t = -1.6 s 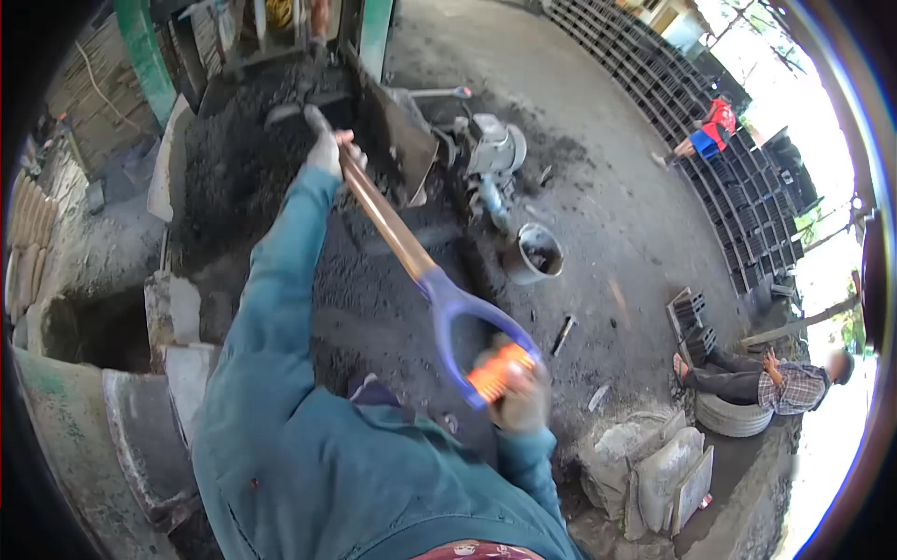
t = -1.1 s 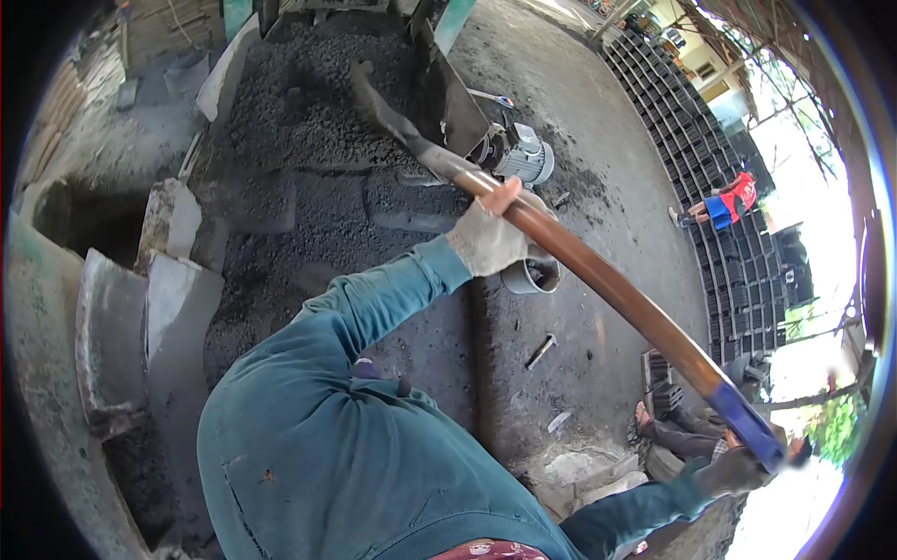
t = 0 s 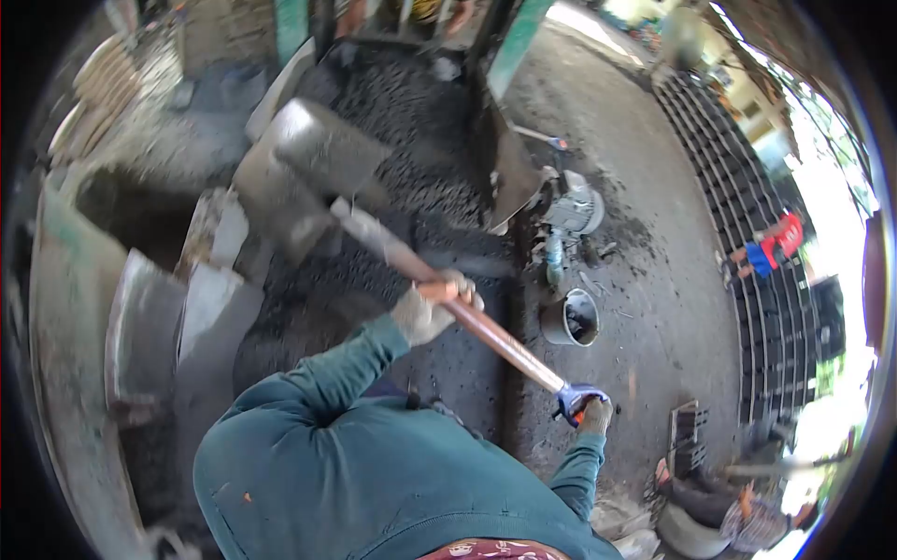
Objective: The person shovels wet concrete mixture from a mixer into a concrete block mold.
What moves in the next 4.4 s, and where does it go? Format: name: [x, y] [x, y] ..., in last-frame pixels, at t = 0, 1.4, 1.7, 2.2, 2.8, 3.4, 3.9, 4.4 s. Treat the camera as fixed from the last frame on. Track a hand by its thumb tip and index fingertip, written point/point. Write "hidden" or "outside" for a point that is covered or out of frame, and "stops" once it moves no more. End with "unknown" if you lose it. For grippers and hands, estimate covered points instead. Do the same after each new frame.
shovel with wooden shaft and blue D-handle: [413, 269] [291, 504] [291, 527] [310, 533] outside [369, 550] [355, 519] [307, 546]
left hand: [451, 286]/[454, 292] [306, 472]/[313, 474] [304, 482]/[307, 481] [329, 499]/[335, 496] outside outside outside outside
right hand: [585, 394]/[587, 388] [360, 535]/[338, 539] outside outside [306, 534]/[307, 535] [392, 553]/[395, 552] [344, 519]/[346, 516] [263, 441]/[267, 436]

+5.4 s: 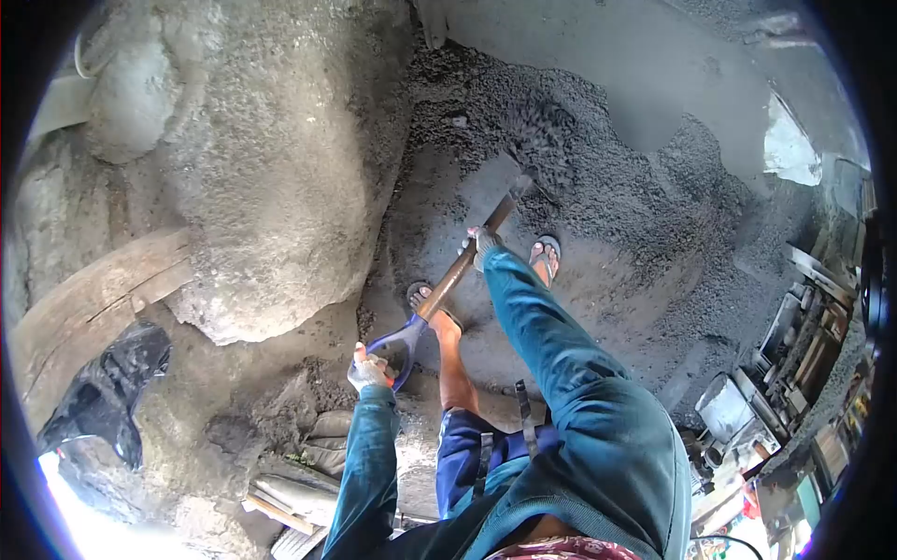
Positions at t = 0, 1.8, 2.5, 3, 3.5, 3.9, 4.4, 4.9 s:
shovel with wooden shaft and blue D-handle: [462, 265] [494, 339] [511, 299] [742, 354] hidden [759, 533] outside [479, 112]
left hand: [352, 343]/[368, 361] [324, 454]/[338, 475] [400, 356]/[409, 365] [486, 369]/[499, 401] unknown
right hand: [468, 227]/[471, 230] [455, 339]/[455, 340] [527, 259]/[524, 262] [741, 347]/[742, 351] unknown

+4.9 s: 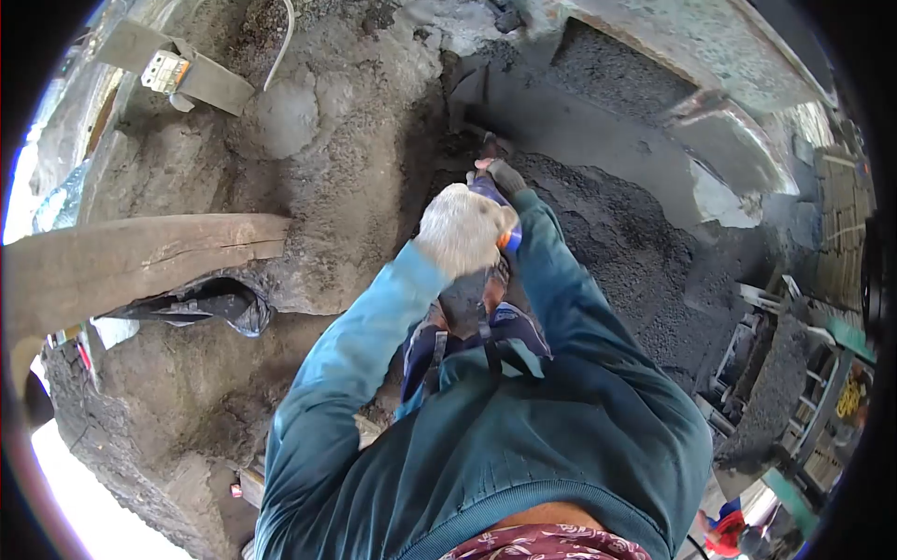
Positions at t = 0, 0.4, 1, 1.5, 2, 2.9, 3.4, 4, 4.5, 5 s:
shovel with wooden shaft and blue D-handle: [486, 189] [471, 235] [458, 303] [535, 256] [519, 243] [498, 277] [423, 314] [424, 279] [463, 315] [622, 345]
left hand: [487, 244]/[497, 229] [458, 351]/[464, 337] [443, 274]/[456, 289] [506, 212]/[508, 217] [548, 243]/[549, 248] [495, 283]/[511, 302] [326, 397]/[345, 403] [367, 346]/[382, 353] [349, 382]/[364, 397] [457, 316]/[461, 338]
right hand: [471, 165]/[472, 170] [458, 234]/[458, 235] [451, 318]/[456, 311] [637, 330]/[657, 275] [587, 307]/[592, 298] [511, 238]/[500, 249] [433, 289]/[433, 290] [427, 251]/[427, 255] [455, 305]/[457, 307] [627, 333]/[622, 332]

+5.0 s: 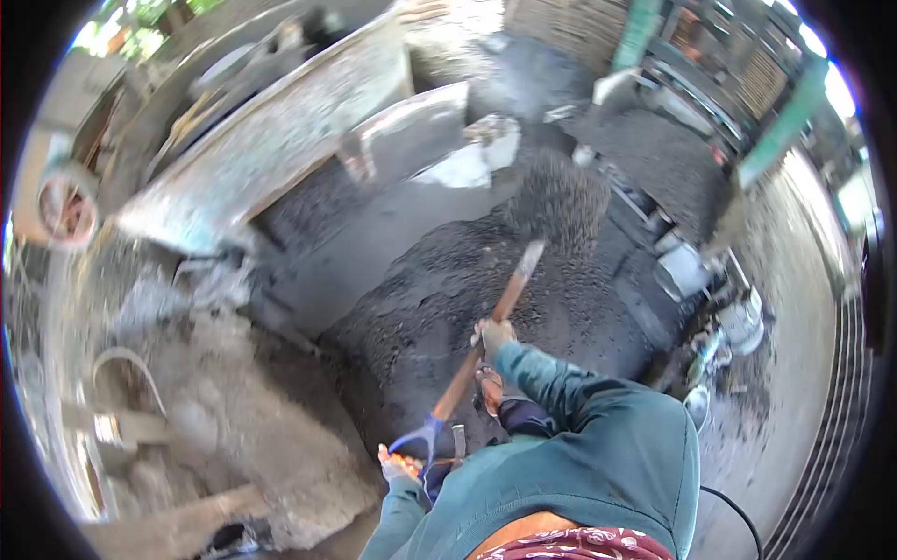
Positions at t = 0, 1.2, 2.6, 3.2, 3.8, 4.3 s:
shovel with wooden shaft and blue D-handle: [491, 329] [505, 159] [560, 369] [693, 292] [696, 209] [717, 255]
left hand: [375, 444]/[397, 454] [380, 334]/[383, 341] [579, 332]/[573, 334] [695, 232]/[704, 258] [690, 163]/[697, 184] [732, 216]/[725, 223]
right hand: [483, 320]/[482, 324] [508, 204]/[512, 194] [601, 528]/[610, 523] [665, 491]/[654, 496] [709, 316]/[707, 326] [708, 437]/[710, 439]

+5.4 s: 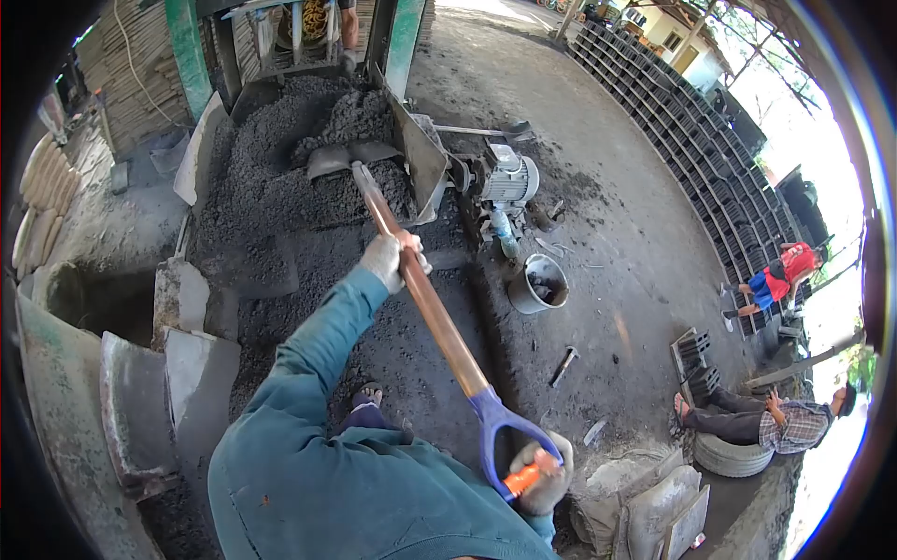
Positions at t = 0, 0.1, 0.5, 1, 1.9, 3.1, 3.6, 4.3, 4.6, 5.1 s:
shovel with wooden shaft and blue D-handle: [422, 291] [410, 279] [417, 281] [472, 382] [397, 263] [372, 186] [392, 420] outside outside outside
left hand: [413, 238]/[410, 243] [397, 214]/[396, 219] [394, 198]/[391, 205] [482, 353]/[476, 360] [370, 173]/[367, 182] [308, 144]/[322, 153] [336, 410]/[343, 416] outside/[263, 556] [290, 549]/[295, 548] [302, 558]/[304, 552]
right hand: [545, 447]/[544, 437] [521, 420]/[519, 409] [512, 402]/[512, 380] [595, 516]/[600, 504] [510, 404]/[520, 379] [589, 241]/[599, 233] [560, 342]/[555, 325] outside outside outside

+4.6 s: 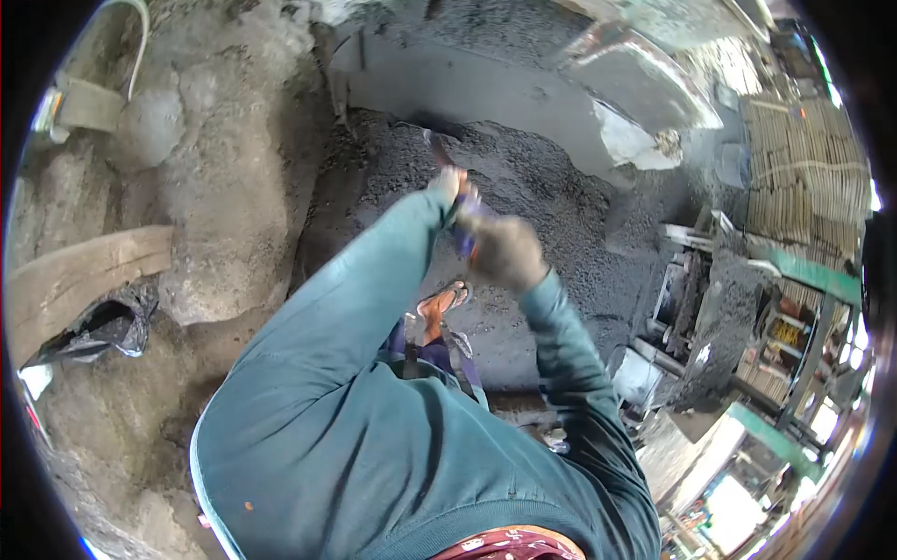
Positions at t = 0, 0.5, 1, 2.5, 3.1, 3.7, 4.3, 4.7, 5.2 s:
shovel with wooden shaft and blue D-handle: [455, 189] [421, 184] [456, 262] [451, 272] [450, 293] [388, 251] [505, 294] [532, 333] [403, 310]
left hand: [467, 168]/[468, 177] [428, 162]/[437, 171] [460, 272]/[480, 276] [324, 331]/[344, 345] [322, 344]/[342, 359] [324, 333]/[338, 338] [358, 311]/[370, 333] [364, 356]/[381, 375] [306, 387]/[317, 387]
right hand: [479, 241]/[469, 217] [443, 236]/[426, 202] [481, 203]/[478, 202] [462, 249]/[464, 251] [472, 263]/[473, 265] [381, 237]/[384, 241] [522, 274]/[523, 275] [547, 303]/[547, 302] [391, 308]/[391, 310]

